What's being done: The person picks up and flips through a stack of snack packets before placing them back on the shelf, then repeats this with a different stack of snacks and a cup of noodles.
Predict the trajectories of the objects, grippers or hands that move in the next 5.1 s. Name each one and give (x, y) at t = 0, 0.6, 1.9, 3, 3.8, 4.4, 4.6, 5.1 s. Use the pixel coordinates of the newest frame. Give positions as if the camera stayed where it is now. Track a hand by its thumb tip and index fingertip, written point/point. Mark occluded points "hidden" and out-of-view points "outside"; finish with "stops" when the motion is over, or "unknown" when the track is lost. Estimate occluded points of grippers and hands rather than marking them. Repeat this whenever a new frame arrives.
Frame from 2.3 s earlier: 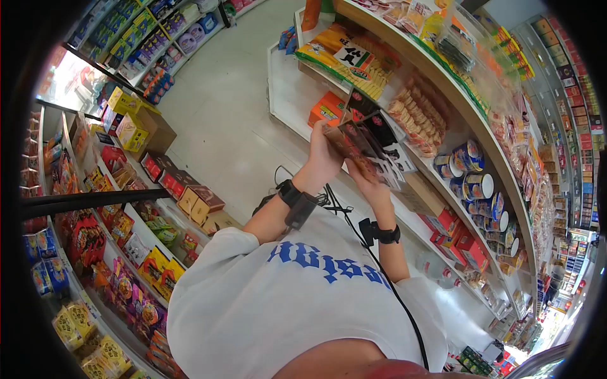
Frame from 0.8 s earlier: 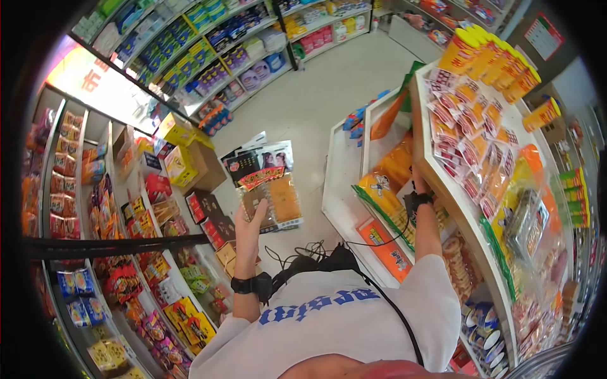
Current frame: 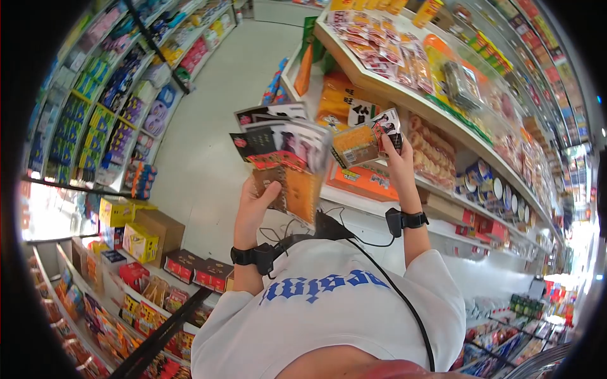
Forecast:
stack of black-topped dried tofu packets: (285, 163) (399, 195) (480, 135) (428, 155) (483, 136) (471, 79) (464, 79) (463, 81)
left hand: (275, 183)/(275, 165) (391, 215)/(391, 189) (478, 146)/(476, 136) (427, 155)/(435, 144) (483, 152)/(485, 138) (483, 89)/(479, 65) (478, 90)/(471, 77) (473, 92)/(470, 76)
right hand: (384, 137)/(381, 135) (435, 197)/(433, 185) (484, 145)/(485, 140) (438, 165)/(442, 155) (492, 154)/(500, 144) (485, 86)/(486, 83) (475, 86)/(480, 82) (476, 89)/(481, 83)

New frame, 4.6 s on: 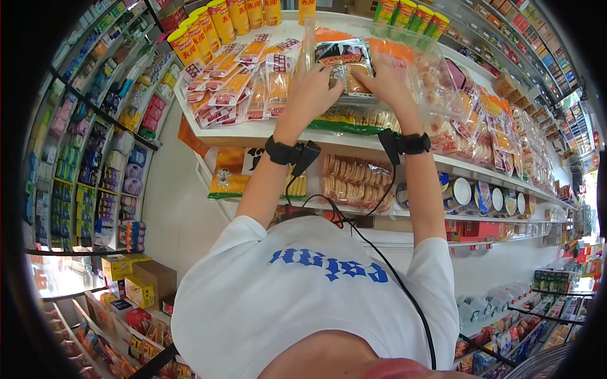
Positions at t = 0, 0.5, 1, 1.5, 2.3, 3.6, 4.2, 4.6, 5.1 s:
left hand: (342, 79)/(329, 66) (340, 87)/(330, 65) (334, 88)/(337, 72) (333, 84)/(336, 74) (326, 91)/(328, 76) (271, 82)/(260, 78) (283, 98)/(272, 88) (284, 96)/(272, 87) (283, 93)/(266, 79)
right hand: (353, 72)/(369, 61) (353, 77)/(366, 63) (346, 87)/(361, 59) (347, 97)/(351, 57) (367, 65)/(380, 49) (450, 168)/(449, 160) (430, 169)/(429, 162) (408, 160)/(407, 152) (408, 179)/(409, 169)

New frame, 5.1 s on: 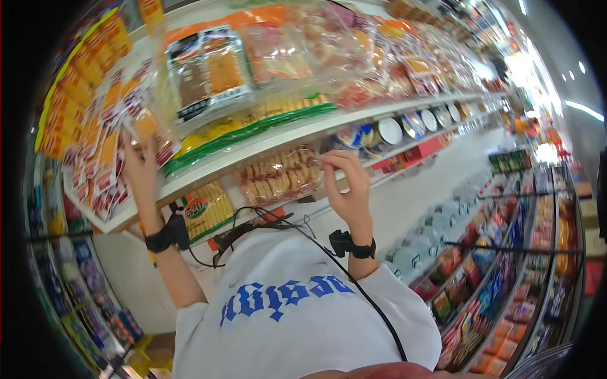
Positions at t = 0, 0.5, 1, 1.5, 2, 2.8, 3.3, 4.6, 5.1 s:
stack of orange snack stick packets: hidden hidden hidden hidden hidden hidden hidden (274, 100) (298, 99)
left hand: (152, 137)/(130, 130) (155, 137)/(134, 125) (148, 141)/(139, 134) (143, 144)/(135, 146) (145, 143)/(136, 147) (152, 140)/(145, 140) (149, 138)/(142, 138) (289, 123)/(297, 103) (303, 112)/(317, 101)
right hand: (328, 168)/(325, 158) (342, 190)/(341, 180) (384, 159)/(383, 149) (386, 73)/(397, 67) (386, 72)/(398, 68) (379, 72)/(390, 68) (391, 74)/(402, 66) (405, 74)/(416, 68) (425, 99)/(429, 86)

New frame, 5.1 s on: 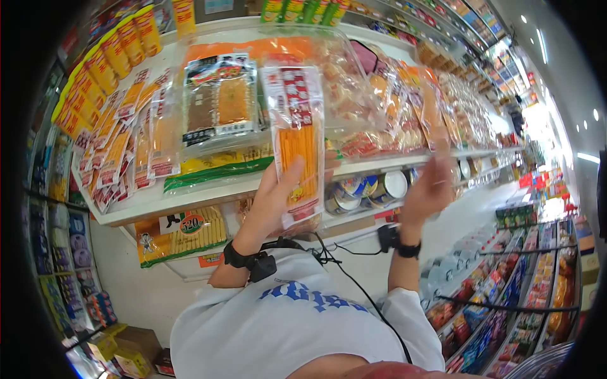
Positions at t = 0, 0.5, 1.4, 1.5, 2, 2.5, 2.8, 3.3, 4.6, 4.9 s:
stack of orange snack stick packets: (296, 147) (297, 145) (309, 133) (300, 136) (305, 135) (319, 138) (322, 141) (322, 139) (329, 136) (318, 130)
left hand: (298, 163)/(316, 151) (311, 166)/(317, 156) (319, 153)/(332, 141) (324, 159)/(321, 142) (331, 166)/(329, 151) (319, 160)/(313, 145) (341, 173)/(334, 149) (343, 163)/(336, 146) (350, 168)/(335, 144) (324, 180)/(318, 153)
right hand: (429, 161)/(435, 147) (432, 140)/(447, 122) (338, 216)/(332, 188) (356, 212)/(350, 184) (432, 153)/(438, 143) (358, 226)/(371, 186) (445, 145)/(457, 136) (461, 159)/(464, 151) (392, 189)/(399, 186) (348, 234)/(365, 222)

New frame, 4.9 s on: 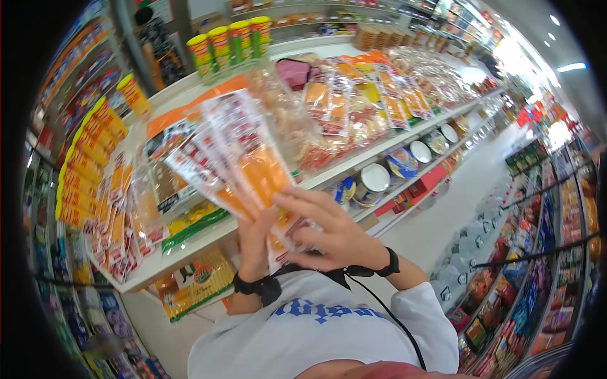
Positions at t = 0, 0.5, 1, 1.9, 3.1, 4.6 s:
stack of orange snack stick packets: (242, 169) (238, 178) (242, 178) (243, 176) (251, 63) (264, 98)
left hand: (268, 208)/(262, 184) (266, 215)/(248, 187) (267, 213)/(248, 183) (271, 207)/(256, 186) (247, 71)/(231, 59) (275, 106)/(257, 91)
right hand: (294, 252)/(304, 237) (393, 115)/(405, 102) (391, 123)/(396, 117) (293, 215)/(300, 163) (373, 207)/(369, 190) (369, 206)/(361, 199)

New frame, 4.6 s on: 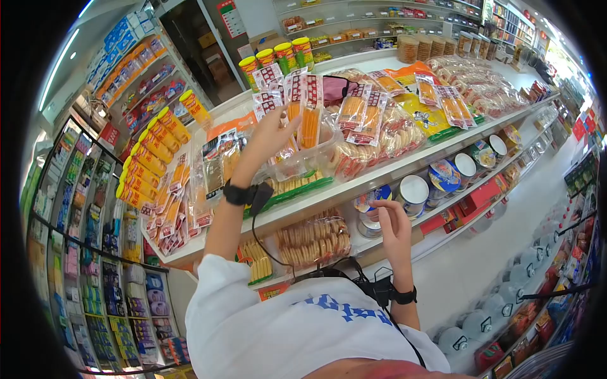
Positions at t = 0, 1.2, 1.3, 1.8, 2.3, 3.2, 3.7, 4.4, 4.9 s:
stack of orange snack stick packets: (292, 112) (294, 111) (291, 109) (288, 108) (294, 108) (285, 109) (263, 120) (282, 112) (283, 113)
bunch of orange snack stick packets: (455, 106) (455, 106) (453, 106) (454, 81) (417, 72) (387, 35) (281, 94) (289, 104) hidden
left hand: (300, 118)/(288, 106) (306, 134)/(300, 157) (304, 134)/(295, 156) (303, 135)/(291, 152) (313, 133)/(303, 152) (312, 138)/(301, 155) (301, 138)/(267, 125) (304, 142)/(299, 153) (300, 145)/(294, 146)
right hand: (382, 209)/(376, 203) (481, 106)/(480, 102) (466, 102)/(470, 98) (455, 85)/(455, 87) (421, 78)/(426, 72) (389, 49)/(392, 39) (289, 101)/(285, 87) (297, 128)/(291, 119) (324, 85)/(321, 76)

